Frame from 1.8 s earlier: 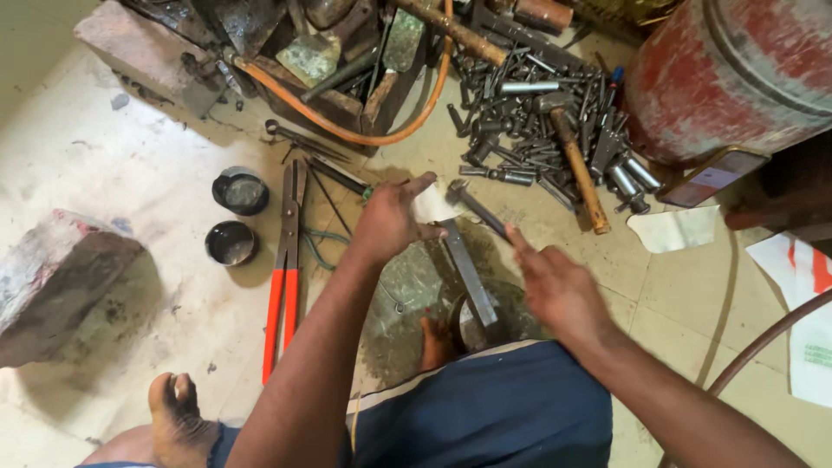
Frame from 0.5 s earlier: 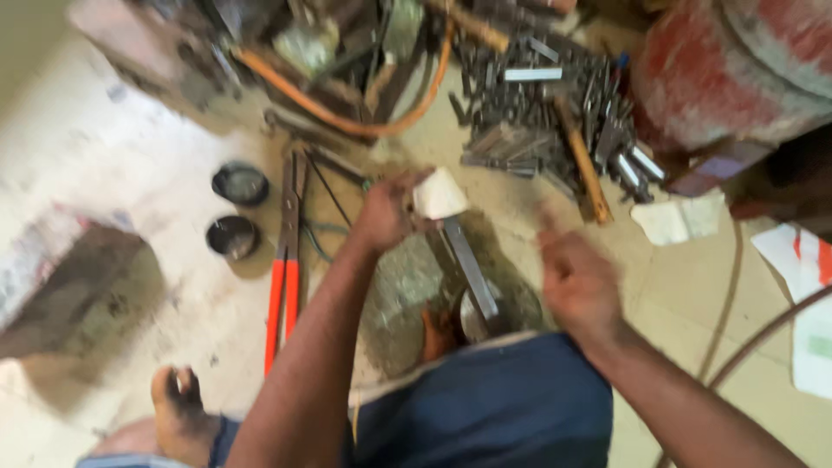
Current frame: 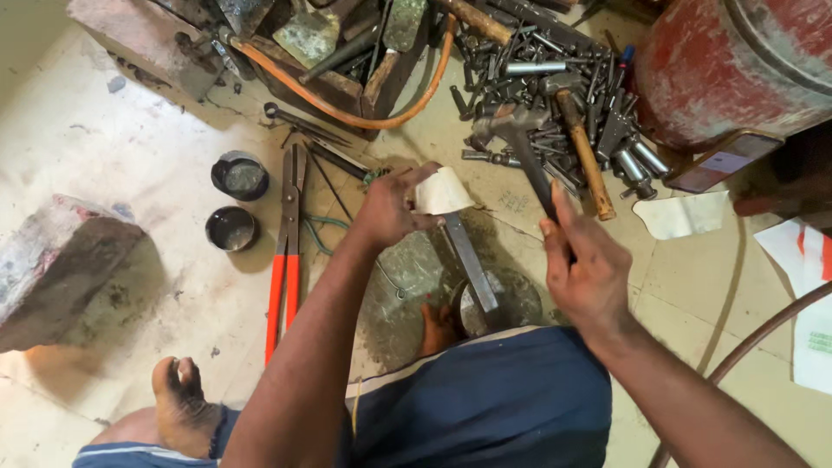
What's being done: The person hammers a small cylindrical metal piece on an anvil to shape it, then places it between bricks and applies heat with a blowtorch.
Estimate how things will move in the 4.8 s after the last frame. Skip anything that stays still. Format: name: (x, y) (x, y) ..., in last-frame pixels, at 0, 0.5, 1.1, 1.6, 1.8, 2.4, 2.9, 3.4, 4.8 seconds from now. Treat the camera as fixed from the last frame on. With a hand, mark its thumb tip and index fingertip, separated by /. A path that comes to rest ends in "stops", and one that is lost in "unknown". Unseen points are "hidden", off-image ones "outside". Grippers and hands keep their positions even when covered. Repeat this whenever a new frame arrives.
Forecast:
small dark metal hammer: (526, 159) (517, 178) (548, 161) (515, 176) (488, 197) (496, 182) (483, 203) (476, 203) (471, 200)
left hand: (441, 223)/(435, 165) (432, 237)/(432, 169) (436, 234)/(433, 175) (446, 244)/(435, 181) (445, 244)/(434, 176) (444, 231)/(429, 170) (444, 237)/(434, 178) (444, 237)/(435, 177) (445, 231)/(405, 125)
right hand: (548, 224)/(560, 187) (544, 235)/(540, 238) (548, 230)/(553, 192) (537, 238)/(533, 223) (531, 263)/(515, 220) (535, 245)/(520, 217) (532, 262)/(518, 228) (528, 258)/(509, 213) (517, 252)/(505, 209)

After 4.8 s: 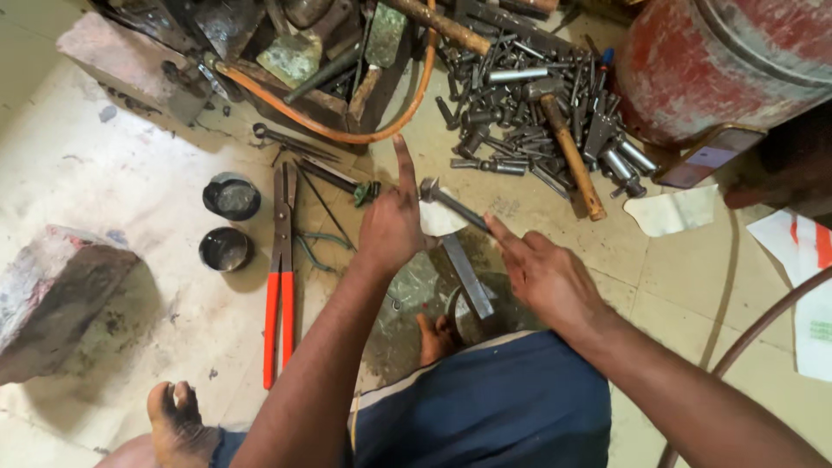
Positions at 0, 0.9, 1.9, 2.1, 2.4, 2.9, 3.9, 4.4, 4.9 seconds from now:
silver sheet-metal cylinder: (439, 217) (436, 210) (436, 211) (436, 212) (434, 209) (434, 207) (429, 195) (425, 197) (419, 189)
small dark metal hammer: (459, 209) (476, 197) (488, 186) (477, 201) (481, 198) (512, 183) (507, 182) (476, 199) (473, 209)
left hand: (436, 241)/(390, 139) (430, 240)/(414, 192) (429, 235)/(409, 193) (430, 240)/(412, 199) (435, 238)/(417, 194) (432, 238)/(411, 190) (432, 227)/(402, 182) (429, 229)/(406, 185) (432, 218)/(404, 176)
right hand: (507, 259)/(492, 217) (518, 252)/(502, 222) (521, 238)/(518, 207) (510, 251)/(505, 209) (520, 252)/(512, 229) (534, 234)/(532, 233) (529, 242)/(521, 229) (518, 258)/(508, 236) (523, 257)/(509, 215)

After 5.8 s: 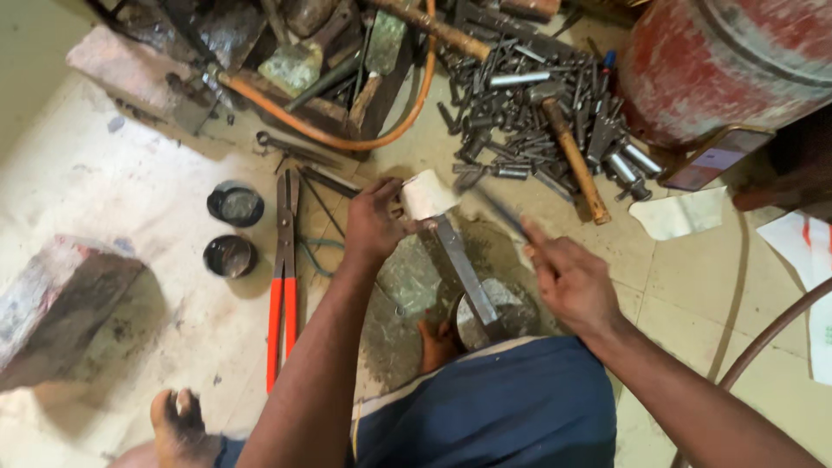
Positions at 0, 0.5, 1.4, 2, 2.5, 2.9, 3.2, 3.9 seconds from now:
silver sheet-metal cylinder: (428, 195) (420, 186) outside hidden outside outside (7, 431) (69, 372)
small dark metal hammer: (495, 205) (523, 207) (574, 263) hidden hidden hidden hidden hidden
left hand: (430, 228)/(402, 183) (420, 223)/(394, 168) outside/(308, 352) outside outside outside outside outside
right hand: (532, 258)/(523, 223) (544, 252)/(549, 217) (584, 307)/(590, 291) (288, 373)/(266, 335) outside outside (117, 391)/(101, 333) (165, 359)/(126, 316)

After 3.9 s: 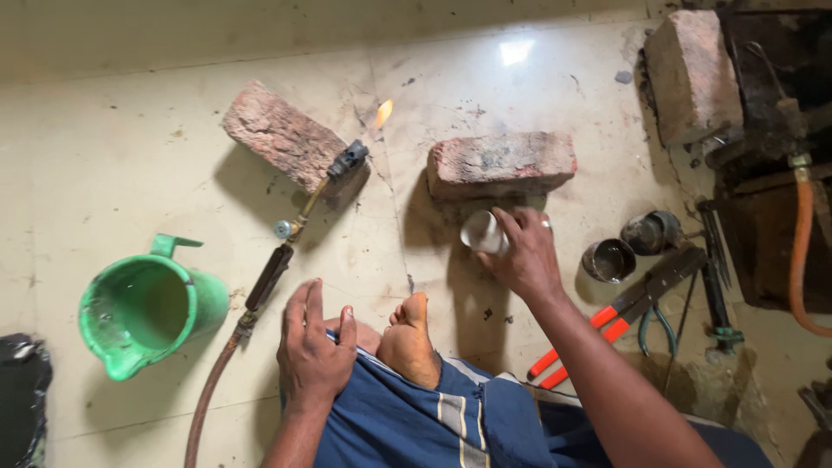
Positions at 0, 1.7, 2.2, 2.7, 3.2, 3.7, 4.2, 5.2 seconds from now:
silver sheet-metal cylinder: (485, 233) (524, 290) (524, 290) (524, 290) (524, 290) (524, 290) (515, 284) (515, 195)
reddish brick with scorch mark: (501, 164) (501, 164) (501, 164) (501, 164) (474, 188) (457, 171) stops
pale greyish-pink brick: (692, 78) (692, 78) (695, 79) (587, 115) (525, 161) stops
right hand: (478, 260)/(496, 211) (662, 127)/(759, 114) (662, 124)/(775, 101) (598, 154)/(604, 158) (545, 207)/(554, 222) (547, 214)/(564, 210) (536, 283)/(531, 267) (525, 201)/(539, 175)

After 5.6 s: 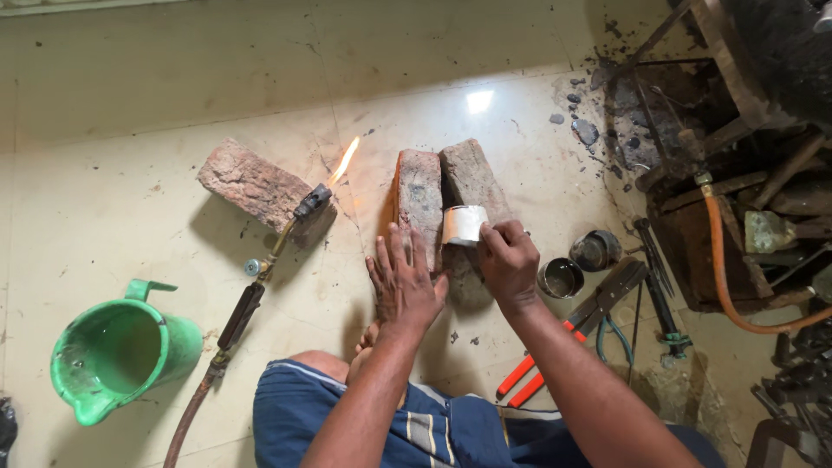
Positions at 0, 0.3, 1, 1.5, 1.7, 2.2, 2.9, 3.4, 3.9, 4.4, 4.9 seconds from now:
silver sheet-metal cylinder: (464, 225) (461, 224) (458, 225) (460, 226) (460, 226) (460, 226) (460, 226) (460, 226) (460, 226) (460, 226) (438, 239)
reddish brick with scorch mark: (419, 208) (419, 208) (414, 208) (414, 214) (414, 214) (414, 214) (414, 214) (414, 214) (414, 214) (411, 202) (412, 192)
pale greyish-pink brick: (477, 198) (477, 198) (477, 198) (477, 198) (477, 198) (477, 198) (477, 198) (477, 198) (477, 198) (476, 195) (482, 242)
left hand: (444, 279)/(410, 229) (445, 270)/(396, 220) (439, 277)/(397, 217) (492, 350)/(495, 310) outside (341, 414)/(337, 369) (308, 349)/(287, 332) (295, 347)/(278, 337) (303, 341)/(283, 324) (458, 262)/(424, 199) (408, 247)/(429, 211)
right hand: (485, 234)/(486, 225) (478, 236)/(476, 224) (476, 240)/(488, 213) (534, 396)/(524, 372) (528, 405)/(523, 377) (518, 411)/(517, 409) (650, 332)/(649, 327) (654, 341)/(650, 336) (633, 318)/(639, 308) (471, 272)/(516, 197) (431, 302)/(503, 256)

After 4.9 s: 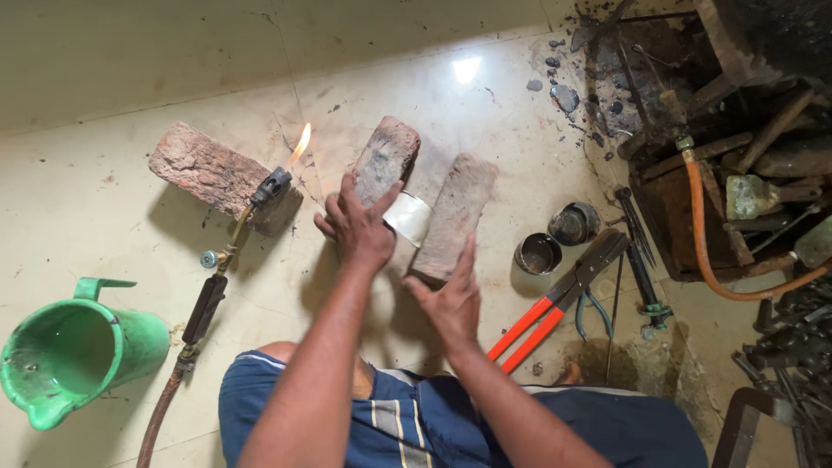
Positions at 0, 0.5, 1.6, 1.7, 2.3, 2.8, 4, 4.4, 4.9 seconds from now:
silver sheet-metal cylinder: (408, 217) (427, 213) (424, 209) (420, 212) (412, 213) (414, 211) (393, 210) (393, 211) (403, 212)
reddish brick with scorch mark: (381, 169) (424, 166) (437, 160) (438, 161) (433, 161) (433, 161) (423, 159) stops
pale greyish-pink brick: (454, 218) (454, 231) (434, 254) (432, 258) (425, 258) (430, 254) (421, 243) (418, 243) (430, 259)
left hand: (381, 226)/(400, 188) (429, 220)/(434, 187) (422, 201)/(431, 185) (411, 200)/(429, 187) (407, 202)/(424, 180) (383, 208)/(424, 179) (377, 190)/(346, 138) (393, 223)/(380, 216) (397, 193)/(393, 198)
right hand: (406, 282)/(478, 232) (482, 255)/(491, 164) (471, 276)/(466, 217) (471, 277)/(462, 217) (466, 277)/(458, 205) (448, 293)/(462, 215) (430, 284)/(463, 216) (436, 274)/(446, 206) (476, 290)/(467, 238)

